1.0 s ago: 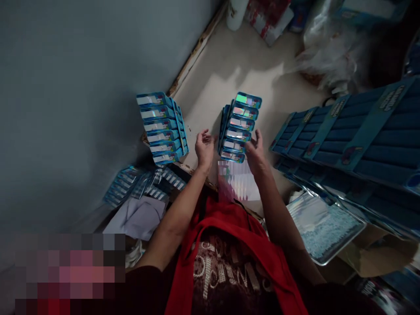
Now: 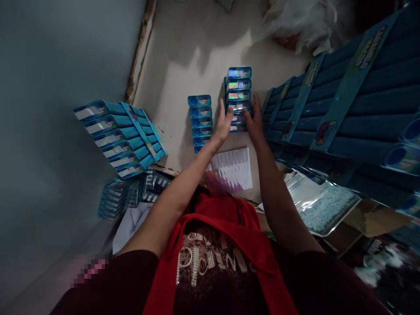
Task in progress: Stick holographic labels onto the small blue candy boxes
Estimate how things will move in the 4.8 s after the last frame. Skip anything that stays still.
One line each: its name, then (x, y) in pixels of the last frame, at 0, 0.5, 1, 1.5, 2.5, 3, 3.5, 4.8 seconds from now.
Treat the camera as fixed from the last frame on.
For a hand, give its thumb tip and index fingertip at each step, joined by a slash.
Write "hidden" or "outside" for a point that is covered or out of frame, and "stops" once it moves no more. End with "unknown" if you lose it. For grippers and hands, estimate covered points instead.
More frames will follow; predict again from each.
holographic label sheet: (230, 171) (227, 172) (225, 178) (224, 176) (230, 187) (227, 183) (226, 175) (222, 169)
left hand: (233, 111)/(232, 107) (209, 174)/(204, 172) (211, 176)/(211, 170) (211, 180)/(208, 170) (228, 176)/(225, 177) (213, 170)/(207, 170) (209, 167)/(208, 168) (179, 156)/(197, 159)
right hand: (241, 111)/(246, 100) (244, 167)/(248, 162) (243, 173)/(242, 167) (241, 180)/(243, 170) (232, 175)/(231, 175) (235, 170)/(236, 172) (225, 163)/(225, 160) (200, 166)/(208, 168)

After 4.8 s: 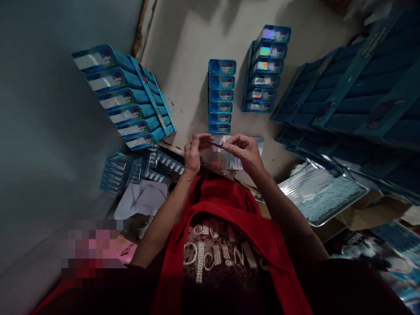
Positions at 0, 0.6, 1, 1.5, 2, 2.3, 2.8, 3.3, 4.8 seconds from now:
holographic label: (217, 145) (217, 112) (215, 73) (217, 71) (218, 65) stops
holographic label: hidden (219, 120) (222, 98) (224, 96) (224, 90) (213, 93) (215, 81) stops
left hand: (195, 131)/(211, 138) (209, 105)/(208, 114) (203, 67)/(202, 73) (209, 64)/(205, 70) (213, 84)/(213, 92) (211, 88)/(205, 98) (208, 78)/(203, 84) (195, 112)/(194, 117) (210, 137)/(217, 143)
right hand: (222, 143)/(227, 147) (220, 107)/(227, 116) (223, 60)/(226, 73) (225, 60)/(230, 70) (228, 44)/(239, 64) (217, 79)/(235, 79) (221, 66)/(233, 71) (239, 104)/(243, 109) (222, 152)/(230, 157)

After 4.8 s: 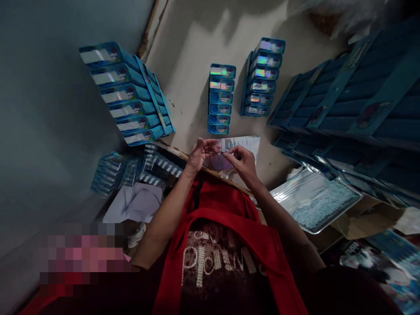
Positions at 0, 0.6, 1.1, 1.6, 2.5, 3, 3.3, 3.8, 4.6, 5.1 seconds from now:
holographic label sheet: (233, 152) (233, 152) (233, 152) (233, 152) (233, 152) (233, 152) (230, 152) (233, 149) (232, 152) (225, 149)
holographic label: (222, 153) (215, 104) (216, 99) stops
holographic label: hidden hidden hidden (221, 119) (214, 108) stops
left hand: (209, 136)/(216, 144) (209, 99)/(208, 102) (211, 92)/(208, 95) (215, 113)/(213, 116) (212, 105)/(206, 109) (201, 132)/(201, 131) (219, 145)/(217, 141) (215, 143)/(214, 142) (211, 144)/(214, 141) (203, 141)/(216, 146)
right hand: (221, 152)/(228, 157) (221, 100)/(224, 108) (220, 93)/(228, 99) (227, 83)/(232, 100) unknown

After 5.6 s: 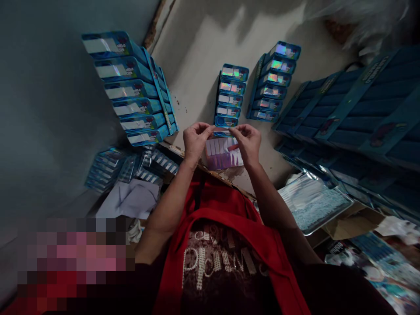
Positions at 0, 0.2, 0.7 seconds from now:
holographic label: (222, 129) (218, 123) (221, 121)
left hand: (217, 125)/(211, 130) (213, 116)/(209, 122) (216, 116)/(212, 119)
right hand: (228, 125)/(232, 132) (226, 116)/(229, 125) (225, 118)/(239, 122)

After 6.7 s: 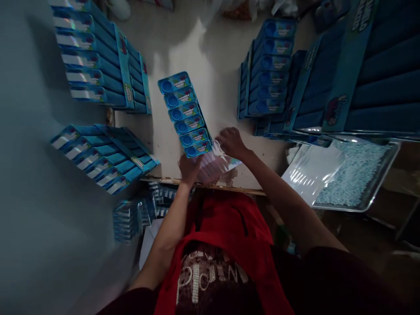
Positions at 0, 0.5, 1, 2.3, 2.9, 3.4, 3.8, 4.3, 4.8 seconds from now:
holographic label sheet: (218, 163) (227, 161) (229, 166) (221, 174) (222, 169) stops
holographic label: hidden hidden hidden hidden (211, 168) (188, 138) (161, 90) (166, 86) (167, 84)
holographic label: hidden hidden hidden hidden (235, 185) (209, 151) (184, 106) (189, 103) (178, 95)
left hand: (198, 154)/(195, 153) (218, 152)/(217, 150) (216, 154)/(217, 157) (214, 158)/(215, 160) (197, 164)/(210, 162) (177, 137)/(183, 142) (150, 87)/(151, 94) (156, 82)/(154, 89) (143, 85)/(149, 99)
right hand: (223, 144)/(218, 140) (230, 142)/(226, 139) (225, 160)/(219, 151) (224, 161)/(220, 157) (217, 170)/(225, 170) (187, 131)/(203, 133) (164, 78)/(175, 86) (177, 78)/(181, 82) (157, 50)/(181, 63)

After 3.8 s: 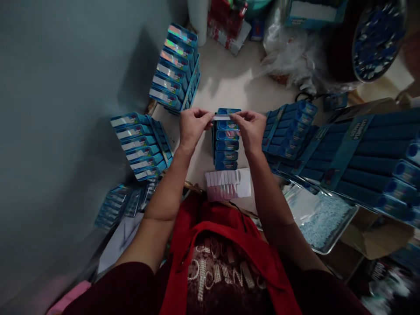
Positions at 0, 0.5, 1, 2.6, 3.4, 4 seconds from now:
holographic label: (233, 134) (232, 130) (233, 126) (224, 125) stops
right hand: (230, 113)/(231, 118) (232, 111)/(232, 114) (237, 98)/(243, 107) (234, 130)/(246, 127) (237, 180)/(233, 172) (235, 179)/(233, 172)

